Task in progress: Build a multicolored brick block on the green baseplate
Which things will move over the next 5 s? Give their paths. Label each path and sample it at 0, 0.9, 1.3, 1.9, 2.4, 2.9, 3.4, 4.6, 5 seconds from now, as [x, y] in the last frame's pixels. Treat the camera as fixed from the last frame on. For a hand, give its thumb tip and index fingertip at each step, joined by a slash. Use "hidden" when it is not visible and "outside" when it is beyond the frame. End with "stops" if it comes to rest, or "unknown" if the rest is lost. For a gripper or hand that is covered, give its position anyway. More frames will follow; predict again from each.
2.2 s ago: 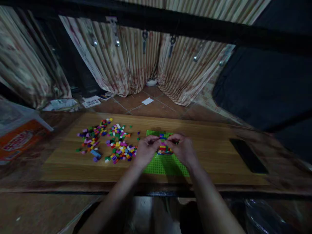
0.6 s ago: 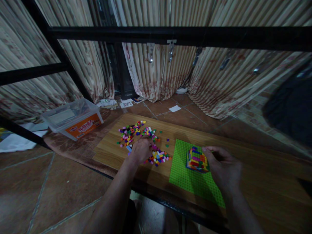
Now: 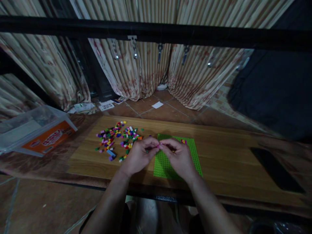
magenta brick: [160, 146] [150, 146] [162, 145] [175, 150] [177, 149] [176, 150] stops
left hand: [160, 150]/[161, 148] [149, 148]/[150, 145] [162, 147]/[164, 146] [175, 151]/[179, 152] [174, 151]/[178, 152] [174, 153]/[179, 153] [172, 154]/[178, 150] [135, 156]/[139, 152] [134, 151]/[138, 152]
right hand: [160, 146]/[157, 145] [151, 151]/[146, 150] [170, 152]/[165, 152] [190, 142]/[187, 142] [179, 146]/[184, 144] [178, 147]/[185, 139] unknown

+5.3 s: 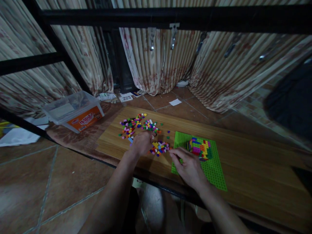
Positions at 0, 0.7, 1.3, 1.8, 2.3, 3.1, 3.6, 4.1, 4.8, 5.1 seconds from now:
long yellow brick: hidden hidden hidden [174, 147] [191, 154] [199, 153] stops
left hand: [150, 140]/[156, 137] [153, 143]/[155, 145] [156, 147]/[159, 144] [174, 149]/[178, 140] [191, 155]/[193, 147] [199, 153]/[202, 154] [199, 153]/[201, 154] [198, 152]/[199, 156] [196, 152]/[198, 155] [197, 153]/[202, 150]
right hand: [172, 155]/[167, 155] [171, 155]/[167, 156] [171, 155]/[166, 156] [176, 150]/[174, 148] [206, 149]/[205, 148] [206, 154]/[202, 154] [206, 153]/[204, 155] [207, 153]/[205, 156] [205, 153]/[205, 154] [220, 148]/[218, 146]

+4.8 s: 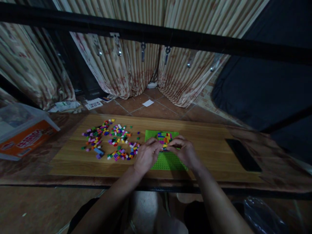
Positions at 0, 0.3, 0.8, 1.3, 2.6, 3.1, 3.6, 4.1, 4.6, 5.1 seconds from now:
small pink brick: hidden hidden hidden hidden [133, 147] [133, 146] [129, 143] [132, 140] hidden hidden
left hand: [160, 147]/[163, 150] [160, 148]/[165, 144] [154, 144]/[157, 137] [131, 135]/[133, 130] [107, 131]/[108, 128] [109, 132]/[110, 130] [128, 140]/[130, 143] [135, 137]/[136, 140] [141, 135]/[143, 139] [128, 144]/[132, 144]
right hand: [167, 146]/[167, 147] [176, 139]/[176, 138] [164, 142]/[170, 132] [162, 142]/[168, 134] [135, 147]/[133, 146] [130, 144]/[130, 145] [130, 143]/[130, 140] [133, 140]/[135, 137] [143, 138]/[144, 135] [133, 146]/[133, 145]

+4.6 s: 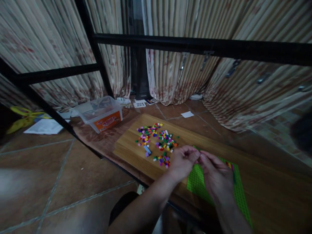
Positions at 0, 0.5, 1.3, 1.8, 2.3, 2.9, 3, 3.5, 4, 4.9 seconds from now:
long light blue brick: [147, 150] [147, 150] [147, 150] [167, 147] [223, 153] [223, 156] [221, 157] [223, 158] stops
left hand: [202, 152]/[201, 156] [177, 154]/[180, 155] [139, 128]/[140, 127] [167, 140]/[169, 138] [219, 153]/[219, 153] [220, 152]/[221, 155] [220, 153]/[222, 156] [220, 154]/[220, 157] stops
right hand: [202, 156]/[202, 152] [183, 158]/[181, 156] [150, 155]/[147, 151] [170, 151]/[166, 147] [229, 156]/[223, 152] [228, 159]/[222, 155] [226, 159]/[221, 156] [229, 158]/[223, 156] [229, 158]/[225, 156] [231, 159]/[226, 158]

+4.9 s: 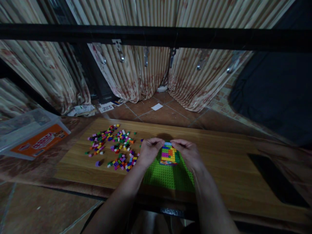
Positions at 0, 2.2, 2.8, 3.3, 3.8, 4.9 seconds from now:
long white brick: [124, 132] [124, 132] [123, 132] [123, 132] [181, 140] [189, 141]
left hand: [165, 142]/[166, 143] [124, 155]/[124, 155] [96, 144]/[100, 146] [104, 140]/[108, 140] [156, 142]/[158, 138] [123, 143]/[127, 142]
right hand: [171, 143]/[170, 142] [168, 135]/[166, 134] [124, 135]/[121, 133] [124, 135]/[121, 131] [181, 143]/[180, 139] [189, 143]/[190, 137]

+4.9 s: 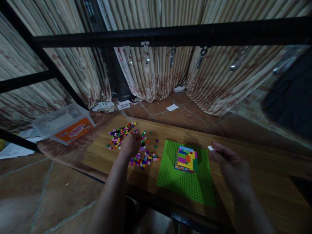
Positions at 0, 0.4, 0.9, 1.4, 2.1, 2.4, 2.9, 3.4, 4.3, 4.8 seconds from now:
long white brick: [211, 148] [209, 147] [210, 155] [211, 168] [210, 156] [210, 155] [208, 153] [208, 154] [199, 146] [188, 148]
small purple brick: hidden hidden hidden [191, 163] [195, 152] [195, 151] [194, 150] [195, 150] hidden hidden
left hand: [140, 141]/[143, 140] [141, 150]/[144, 149] [177, 152]/[178, 150] [197, 160]/[191, 153] [179, 150]/[182, 145] [182, 155]/[182, 146] [182, 156]/[182, 146] [183, 156]/[182, 147] [186, 146]/[186, 142] [186, 150]/[187, 146]
right hand: [211, 150]/[213, 144] [208, 149]/[210, 143] [211, 150]/[211, 151] [192, 164]/[188, 157] [195, 152]/[194, 149] [195, 152]/[194, 149] [195, 153]/[192, 150] [196, 152]/[193, 149] [197, 151]/[199, 134] [190, 152]/[187, 144]

